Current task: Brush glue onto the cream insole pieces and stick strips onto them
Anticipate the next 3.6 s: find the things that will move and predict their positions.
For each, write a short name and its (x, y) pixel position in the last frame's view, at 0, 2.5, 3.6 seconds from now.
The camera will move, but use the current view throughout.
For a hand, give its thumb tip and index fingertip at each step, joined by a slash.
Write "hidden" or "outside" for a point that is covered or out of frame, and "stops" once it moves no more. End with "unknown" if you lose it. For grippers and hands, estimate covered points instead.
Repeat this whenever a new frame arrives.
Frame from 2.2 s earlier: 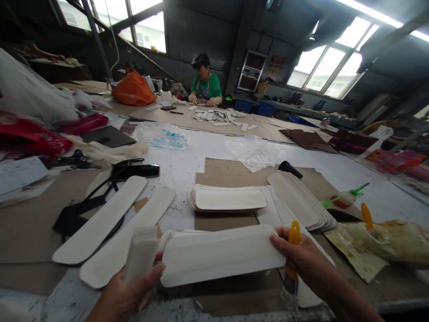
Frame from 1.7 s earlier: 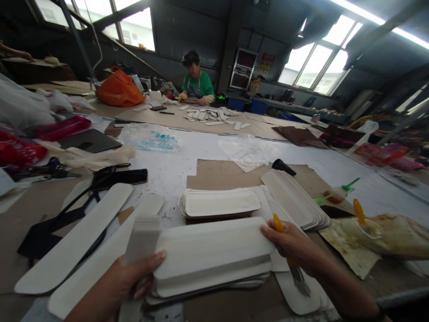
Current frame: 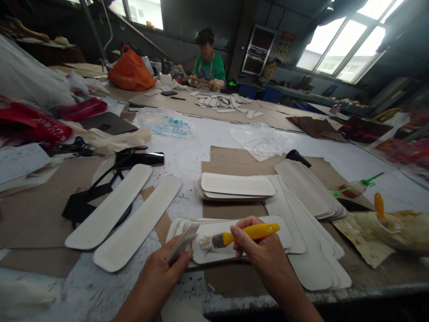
yellow-handled glue brush: (240, 235) (268, 249) (240, 267)
bundle of pale strips: (180, 248) (180, 256) (199, 275)
left hand: (192, 249)/(194, 237) (197, 258)/(194, 252) (227, 280)/(228, 303)
right hand: (232, 225)/(236, 232) (262, 238)/(254, 245) (220, 261)/(226, 278)

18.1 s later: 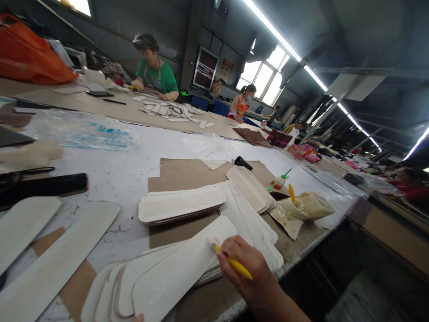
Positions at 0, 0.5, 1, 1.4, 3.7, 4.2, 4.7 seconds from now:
yellow-handled glue brush: (230, 259) (229, 277) (198, 274) (194, 276) outside outside (194, 262)
single pale strip: hidden hidden hidden hidden outside outside (208, 277)
right hand: (227, 247)/(223, 256) (225, 265)/(218, 274) (193, 261)/(190, 279) (191, 257)/(190, 274) outside outside (184, 282)/(205, 275)

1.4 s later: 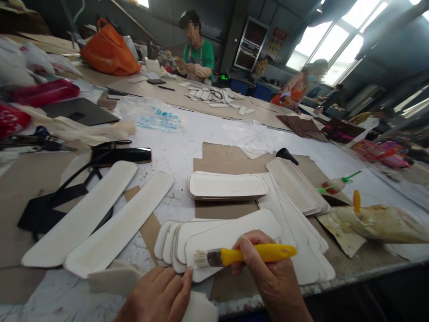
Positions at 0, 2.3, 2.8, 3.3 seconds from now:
yellow-handled glue brush: (244, 256) outside (235, 308) (241, 243)
bundle of pale strips: (149, 291) hidden (175, 294) (164, 265)
single pale strip: hidden outside (206, 305) (255, 261)
right hand: (242, 238)/(238, 252) outside/(217, 321) (221, 316)/(222, 321) (232, 257)/(252, 258)

